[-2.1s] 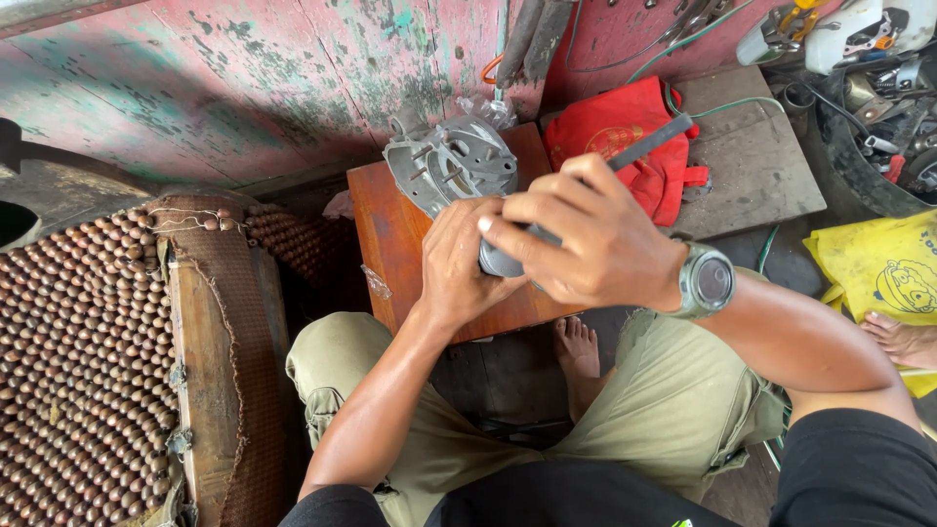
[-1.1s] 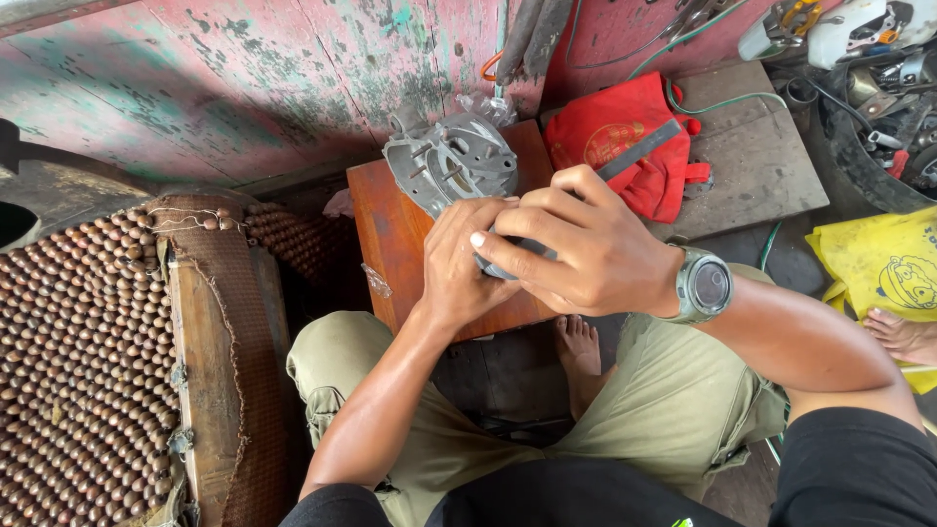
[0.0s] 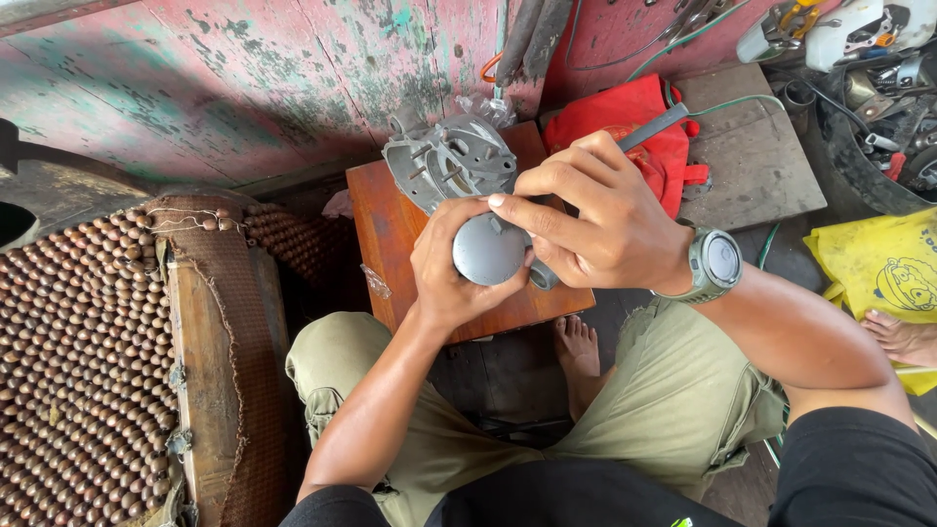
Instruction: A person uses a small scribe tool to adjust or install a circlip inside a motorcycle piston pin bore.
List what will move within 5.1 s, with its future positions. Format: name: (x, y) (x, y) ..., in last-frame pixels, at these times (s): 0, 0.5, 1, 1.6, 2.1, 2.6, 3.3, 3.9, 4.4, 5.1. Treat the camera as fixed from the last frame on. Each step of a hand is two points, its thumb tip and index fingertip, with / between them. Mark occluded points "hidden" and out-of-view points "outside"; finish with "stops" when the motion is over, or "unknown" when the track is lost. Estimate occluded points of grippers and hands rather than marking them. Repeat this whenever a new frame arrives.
silver metal piston: (489, 250) (493, 252) (493, 250) (468, 235) (470, 233) (475, 233) (468, 230) (472, 230) (478, 237) (480, 242)
flat dark metal scribe tool: (630, 141) (628, 142) (627, 139) (625, 145) (623, 144) (627, 137) (621, 143) (617, 139) (609, 146) (602, 120)
left hand: (532, 249)/(488, 205) (535, 253)/(492, 208) (539, 257)/(495, 205) (514, 246)/(474, 192) (515, 243)/(477, 191) (523, 248)/(485, 190) (512, 244)/(479, 187) (483, 252)/(487, 187) (450, 236)/(495, 192) (442, 234)/(500, 200)

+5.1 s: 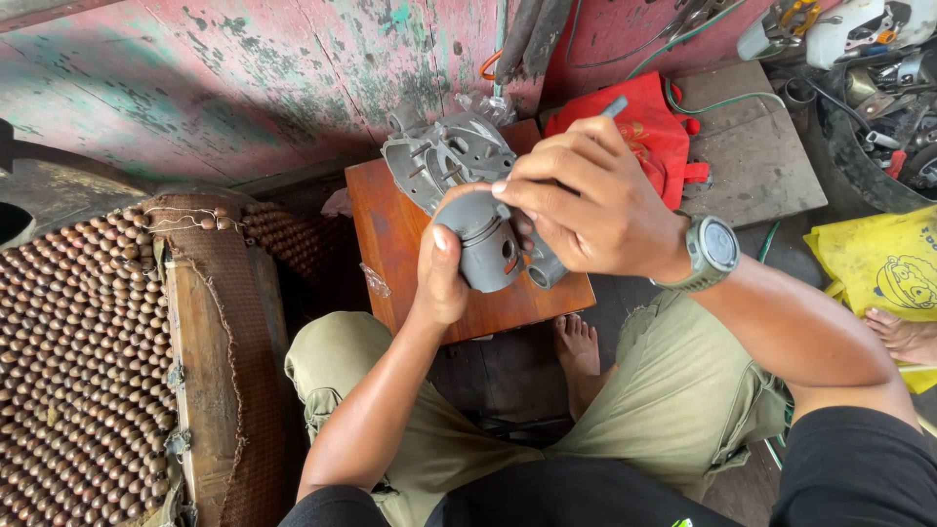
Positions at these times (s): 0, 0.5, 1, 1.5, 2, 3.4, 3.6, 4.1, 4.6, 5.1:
flat dark metal scribe tool: (606, 116) (600, 120) (597, 130) (596, 124) (611, 104) (608, 111) (590, 122) (578, 115) (579, 113) (587, 121)
left hand: (444, 232)/(502, 198) (468, 238)/(505, 198) (451, 227)/(495, 187) (445, 223)/(495, 189) (443, 227)/(494, 186) (463, 221)/(486, 184) (460, 221)/(481, 187) (454, 216)/(477, 196) (451, 220)/(472, 186) (452, 220)/(480, 180)
right hand: (532, 198)/(495, 191) (527, 214)/(497, 205) (519, 225)/(490, 218) (524, 223)/(493, 210) (526, 191)/(500, 185) (518, 201)/(496, 190) (518, 217)/(488, 210) (513, 196)/(491, 194) (508, 186)/(489, 183) (509, 199)/(491, 198)

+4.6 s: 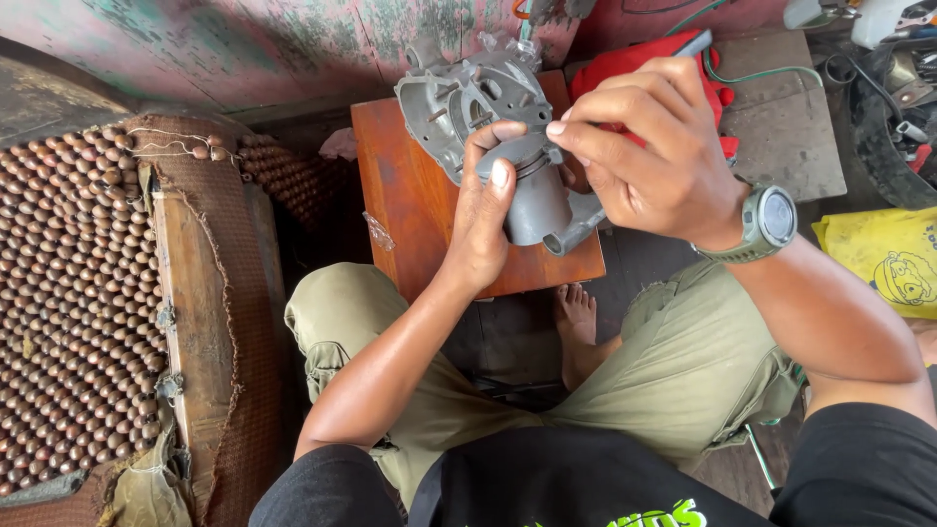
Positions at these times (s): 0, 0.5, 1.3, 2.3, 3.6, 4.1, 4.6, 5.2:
silver metal piston: (529, 190) (533, 186) (533, 185) (534, 179) (533, 158) (532, 158) (528, 153) (523, 154)
flat dark metal scribe tool: (682, 54) (692, 64) (707, 71) (715, 49) (734, 33) (732, 47) (730, 72) (718, 80)
left hand: (505, 170)/(523, 134) (502, 169)/(531, 127) (513, 166)/(544, 127) (525, 198)/(539, 119) (531, 178)/(539, 97) (528, 177)/(537, 99) stops
right hand: (578, 136)/(554, 131) (579, 151)/(555, 148) (584, 171)/(551, 161) (593, 142)/(566, 139) (608, 120)/(580, 115) (603, 141)/(571, 133) (582, 167)/(555, 155) (584, 182)/(551, 169)

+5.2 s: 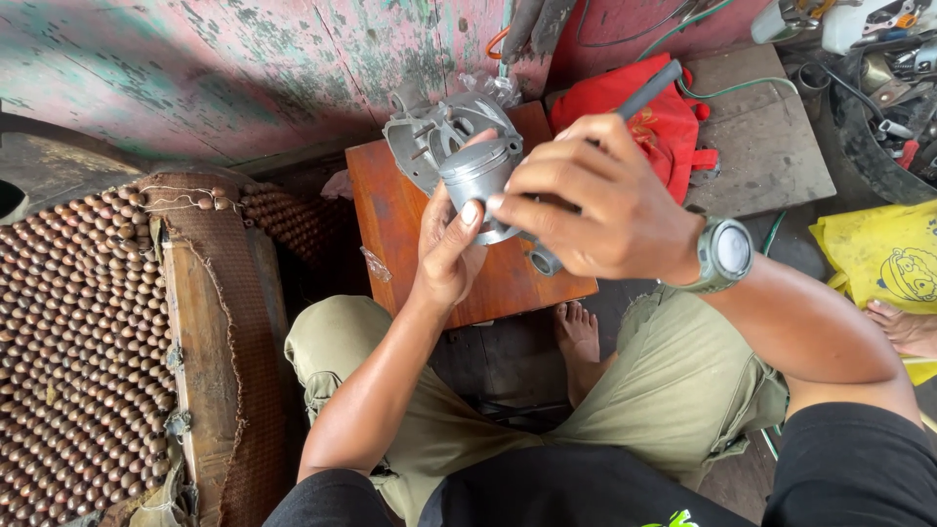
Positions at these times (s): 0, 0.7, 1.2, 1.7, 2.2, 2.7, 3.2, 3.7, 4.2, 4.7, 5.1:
flat dark metal scribe tool: (627, 111) (620, 123) (609, 136) (618, 124) (632, 107) (647, 80) (645, 76) (655, 78) (658, 81) (652, 93) (617, 132)
left hand: (476, 208)/(490, 137) (468, 205)/(490, 137) (466, 206)/(492, 138) (466, 205)/(493, 138) (464, 203)/(490, 138) (455, 203)/(474, 130) (442, 200)/(469, 132) (447, 203)/(470, 133) stops
right hand: (524, 209)/(495, 200) (520, 226)/(487, 216) (506, 234)/(482, 232) (518, 223)/(484, 217) (524, 204)/(495, 195) (537, 153)/(512, 153) (540, 149)/(512, 144) (543, 155)/(514, 147) (538, 157)/(510, 153) (532, 177)/(502, 166) (508, 224)/(476, 217)

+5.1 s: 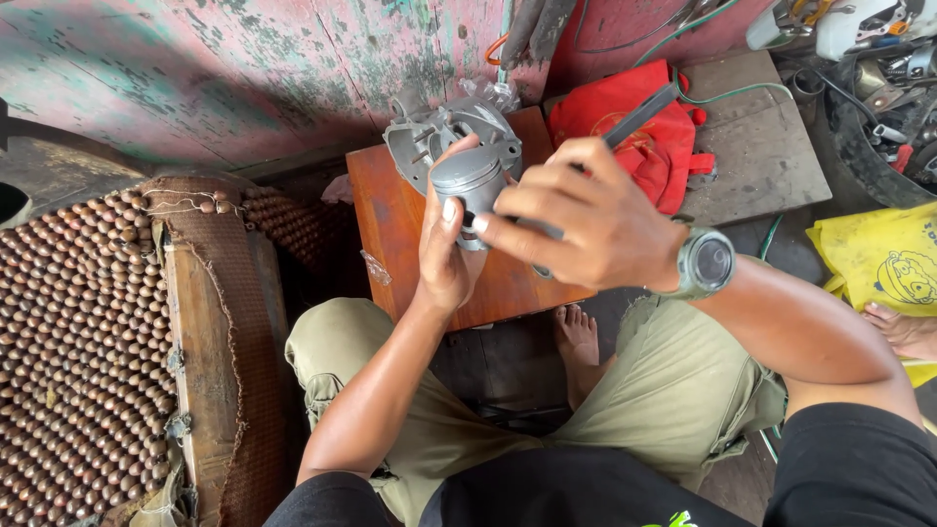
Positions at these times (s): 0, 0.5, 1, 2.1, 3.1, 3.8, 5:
flat dark metal scribe tool: (615, 135) (605, 134) (589, 141) (615, 113) (621, 112) (638, 84) (614, 127)
left hand: (454, 203)/(474, 142) (451, 206)/(470, 140) (458, 205)/(471, 141) (437, 192)/(467, 140) (441, 195)/(468, 140) (439, 201)/(465, 140) (454, 200)/(476, 145)
right hand: (508, 225)/(477, 218) (505, 227)/(478, 223) (502, 235)/(477, 231) (517, 200)/(491, 191) (516, 202)/(490, 193) (533, 167)/(508, 161) (510, 213)/(486, 210)

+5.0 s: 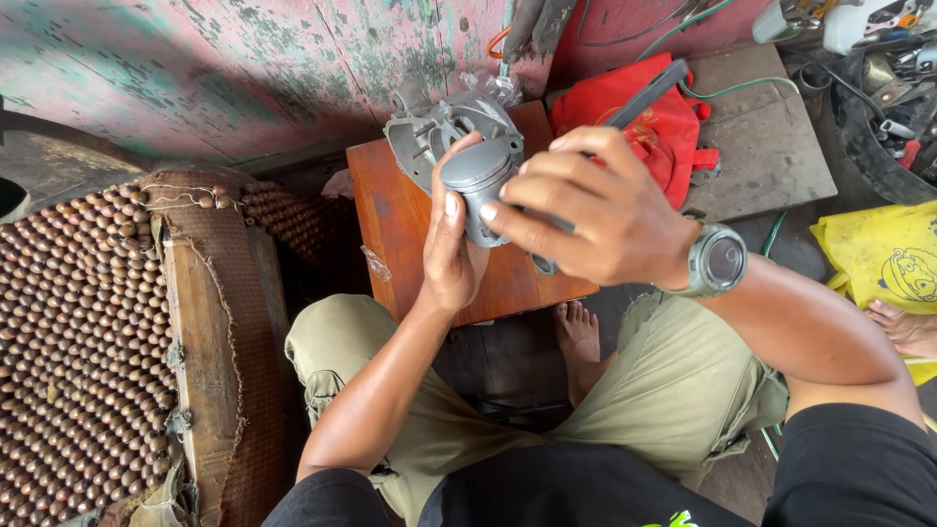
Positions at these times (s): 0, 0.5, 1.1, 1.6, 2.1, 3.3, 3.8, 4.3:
flat dark metal scribe tool: (618, 122) (637, 118) (645, 117) (641, 122) (636, 126) (642, 115) stops
right hand: (511, 210)/(487, 206) (525, 199)/(494, 187) (542, 170)/(512, 168) (535, 191)/(522, 183) (533, 201)/(515, 195) (541, 181)/(520, 180) (547, 163)/(528, 170) (546, 171)/(523, 178)

